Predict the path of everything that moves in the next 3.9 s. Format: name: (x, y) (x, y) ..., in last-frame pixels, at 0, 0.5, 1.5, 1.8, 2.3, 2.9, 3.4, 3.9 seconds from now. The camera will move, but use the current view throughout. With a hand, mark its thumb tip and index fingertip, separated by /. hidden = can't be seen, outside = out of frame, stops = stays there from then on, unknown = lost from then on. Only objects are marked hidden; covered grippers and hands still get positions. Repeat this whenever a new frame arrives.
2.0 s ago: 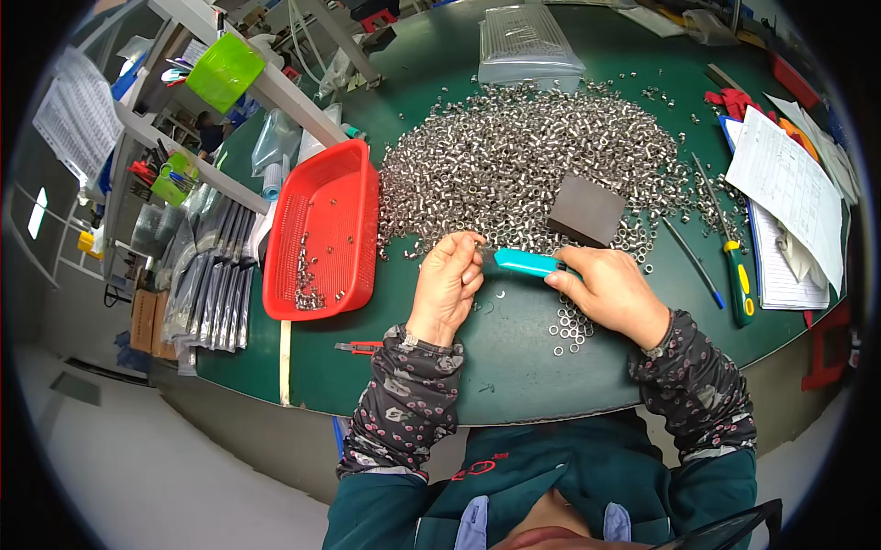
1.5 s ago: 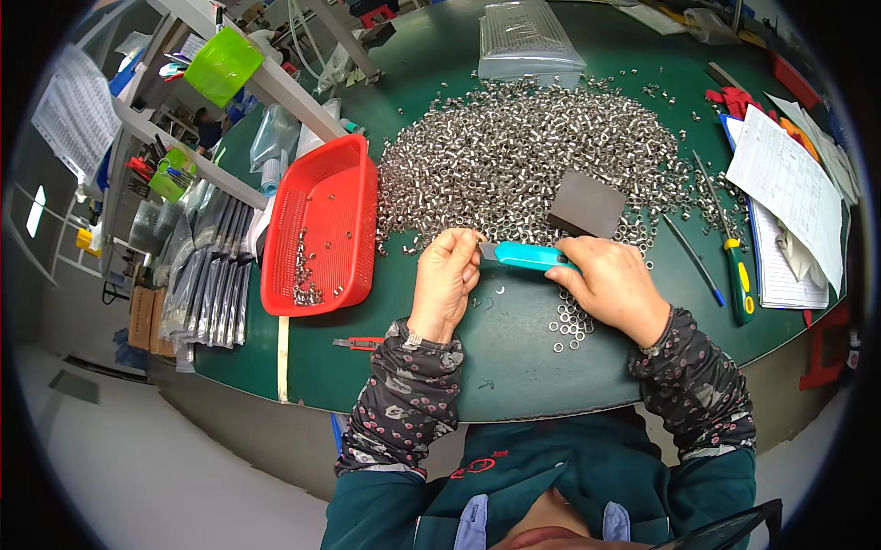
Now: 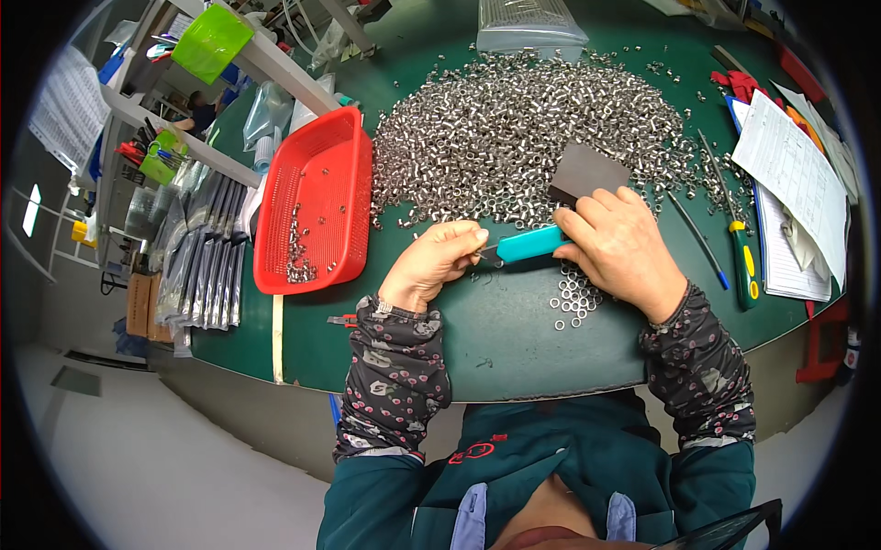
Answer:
small metal ring: (479, 254) (490, 261) (477, 213) stops
left hand: (483, 231)/(474, 253) (493, 241)/(484, 259) (463, 211)/(469, 202) (462, 214)/(470, 207) stops
right hand: (563, 255)/(571, 230) (571, 244)/(570, 218) (551, 248)/(563, 240) (550, 249)/(559, 245) (555, 245)/(569, 232) (562, 243)/(568, 217) (556, 246)/(575, 231) (556, 241)/(573, 229)

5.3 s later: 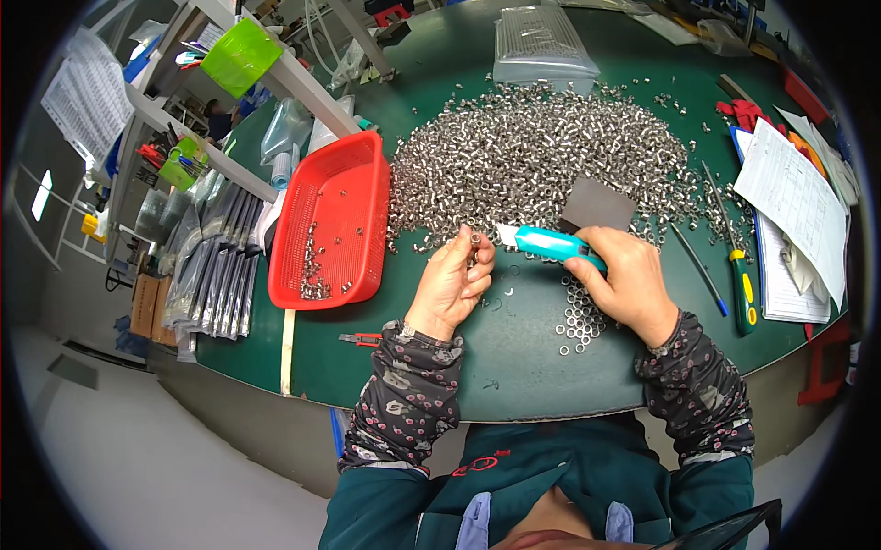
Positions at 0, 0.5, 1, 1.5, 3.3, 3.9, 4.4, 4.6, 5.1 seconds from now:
teal utility knife: (553, 245) (566, 218) (570, 210) (557, 233) (542, 255) (543, 256) (542, 262) stops
small metal ring: hidden hidden hidden (513, 244) (488, 242) (487, 243) (484, 254) (484, 262) (493, 278)
left hand: (461, 226)/(481, 242) (549, 292)/(542, 284) (547, 278)/(544, 265) (501, 243)/(509, 239) (476, 230)/(484, 236) (475, 229)/(487, 241) (478, 236)/(480, 253) (482, 243)/(479, 259) (495, 259)/(486, 276)
right hand: (571, 262)/(583, 245) (584, 240)/(596, 222) (585, 232)/(599, 215) (575, 252)/(589, 236) (562, 269)/(581, 260) (565, 272)/(580, 257) (563, 278)/(576, 257) (563, 278)/(578, 258) (575, 276)/(585, 254)

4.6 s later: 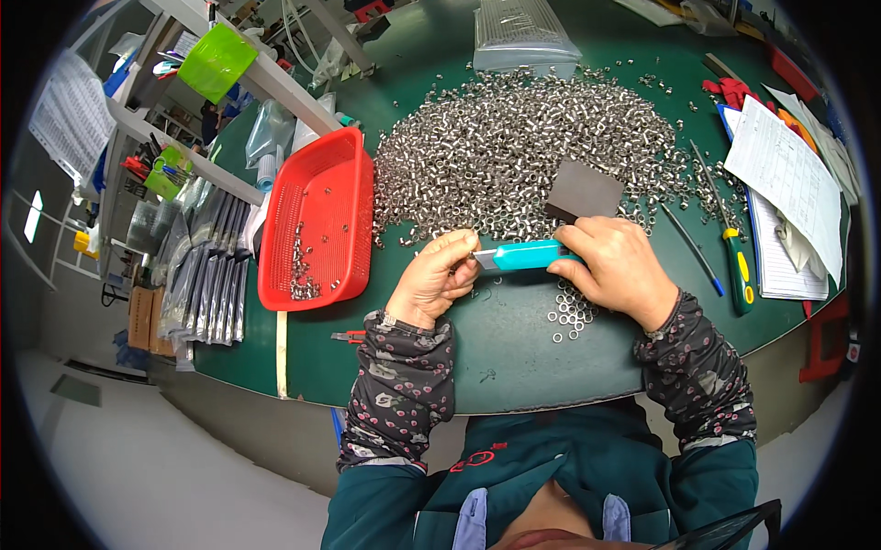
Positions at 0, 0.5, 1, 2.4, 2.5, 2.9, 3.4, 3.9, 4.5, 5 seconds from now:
teal utility knife: (531, 254) (535, 256) (540, 242) (533, 242) (534, 242) (541, 231) (539, 237) (535, 242) (542, 230) (541, 230)
small metal ring: (474, 254) (484, 270) (477, 234) (477, 235) (477, 236) (470, 229) stops
left hand: (470, 236)/(469, 252) (484, 251)/(476, 269) (462, 228)/(473, 235) (464, 229)/(479, 226) (464, 229)/(479, 227) (453, 220)/(472, 224) (453, 219)/(472, 210) stops
right hand: (554, 267)/(569, 246) (567, 265)/(575, 242) (564, 258)/(577, 237) (560, 259)/(572, 237) (560, 258)/(572, 235) (564, 248)/(576, 226) (557, 255)/(577, 237) (555, 259)/(575, 244) (565, 247)/(576, 230) (565, 248)/(576, 229)

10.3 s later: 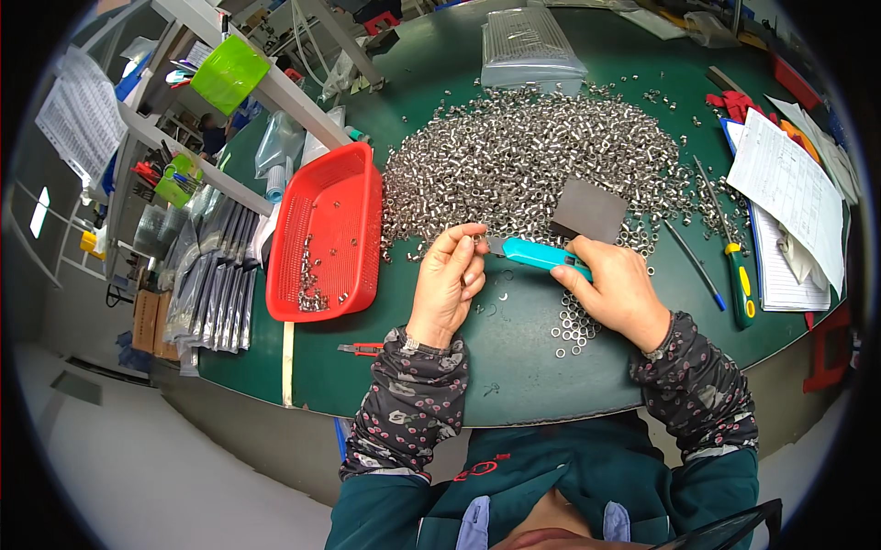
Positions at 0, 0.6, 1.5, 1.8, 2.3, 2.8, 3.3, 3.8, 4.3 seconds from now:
teal utility knife: (540, 256) (539, 262) (537, 261) (535, 258) (552, 237) stops
left hand: (466, 239)/(479, 229) (472, 245)/(476, 234) (472, 244)/(477, 232) (471, 243)/(478, 236) (448, 232)/(472, 244) (476, 244)/(495, 260) (541, 274)/(540, 264) (544, 273)/(538, 262) (532, 259)/(526, 254)
right hand: (557, 272)/(576, 264) (554, 277)/(572, 271) (552, 279)/(567, 269) (553, 276)/(569, 261) (566, 257)/(581, 246) stops

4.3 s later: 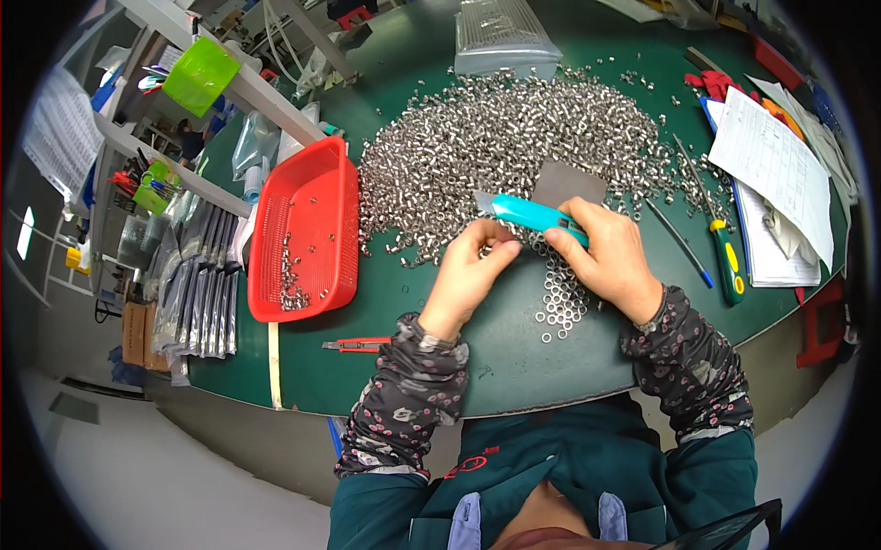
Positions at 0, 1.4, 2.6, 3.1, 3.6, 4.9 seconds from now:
teal utility knife: (531, 216) (531, 228) (522, 247) stops
left hand: (513, 245)/(507, 240) (445, 221)/(463, 227) (449, 225)/(461, 222) (447, 225)/(461, 227) (447, 224)/(464, 230) (446, 220)/(463, 240)
right hand: (550, 234)/(564, 225) (546, 245)/(565, 234) (538, 260)/(563, 256) (535, 264)/(560, 257) (537, 262)/(560, 251) (540, 266)/(558, 247)

